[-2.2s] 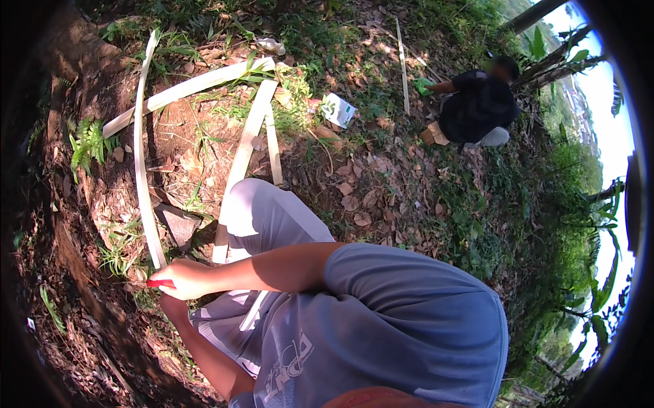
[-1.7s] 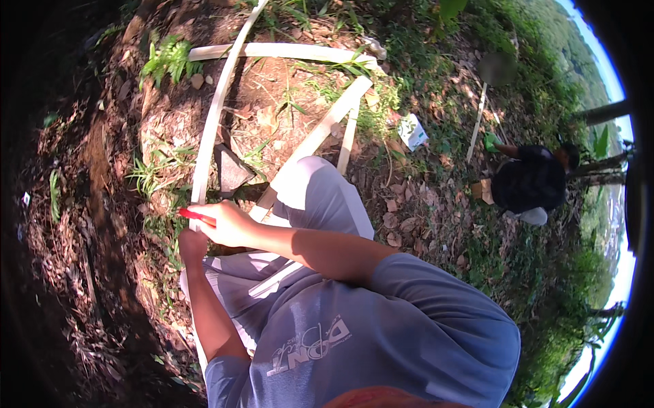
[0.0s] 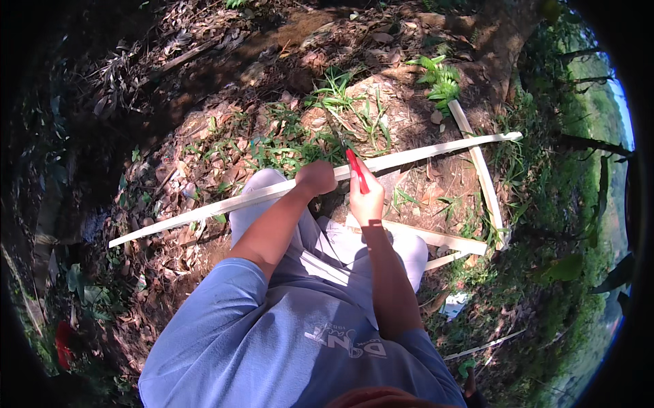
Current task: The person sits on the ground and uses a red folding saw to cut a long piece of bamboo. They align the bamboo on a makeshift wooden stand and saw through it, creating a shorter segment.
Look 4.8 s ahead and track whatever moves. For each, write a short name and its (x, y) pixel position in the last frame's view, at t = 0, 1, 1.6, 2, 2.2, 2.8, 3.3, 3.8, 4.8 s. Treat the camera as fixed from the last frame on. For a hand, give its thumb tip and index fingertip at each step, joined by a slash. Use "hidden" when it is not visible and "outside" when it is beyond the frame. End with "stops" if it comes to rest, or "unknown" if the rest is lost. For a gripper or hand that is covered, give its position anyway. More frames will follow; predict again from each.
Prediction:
red-handled folding saw: (346, 150) (345, 151) (372, 202) (351, 152) (362, 182) (365, 188) (366, 185) (372, 208) (377, 230)
right hand: (354, 172)/(359, 155) (355, 174)/(358, 158) (388, 244)/(389, 232) (361, 177)/(366, 163) (375, 221)/(378, 207) (376, 231)/(381, 215) (377, 223)/(383, 211) (388, 249)/(392, 228) (393, 273)/(398, 254)

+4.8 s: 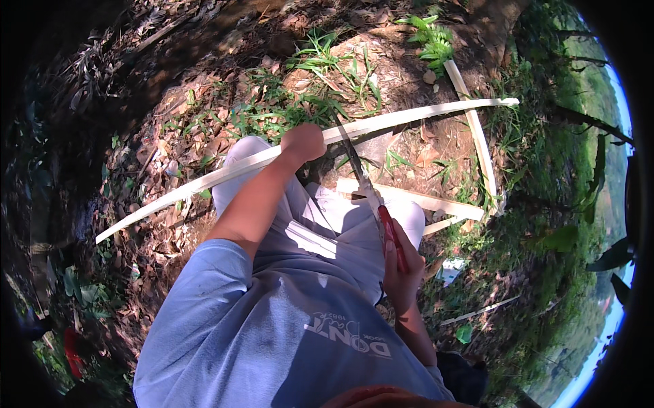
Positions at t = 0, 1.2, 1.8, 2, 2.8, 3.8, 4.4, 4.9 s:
red-handled folding saw: (372, 196) (416, 213) (338, 117) (328, 116) (354, 161) (335, 127) (359, 167) (339, 128)
right hand: (391, 243)/(395, 222) (422, 272)/(430, 254) (353, 150)/(358, 132) (342, 144)/(346, 128) (375, 201)/(372, 194) (350, 156)/(353, 141) (380, 206)/(380, 193) (353, 157)/(355, 144)

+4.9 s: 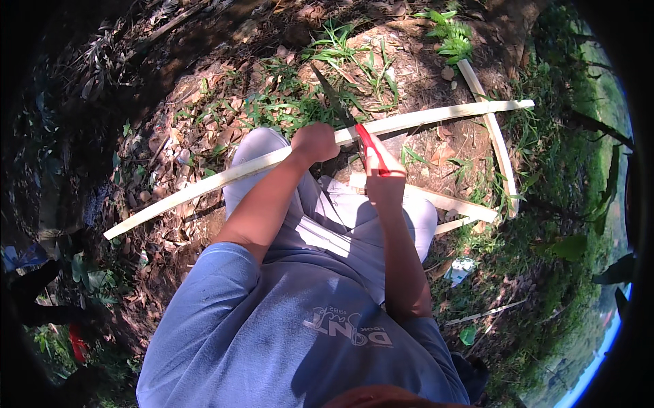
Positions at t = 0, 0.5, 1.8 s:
red-handled folding saw: (354, 122) (381, 196) (351, 117)
right hand: (367, 154)/(370, 140) (400, 242)/(403, 221) (366, 136)/(368, 123)

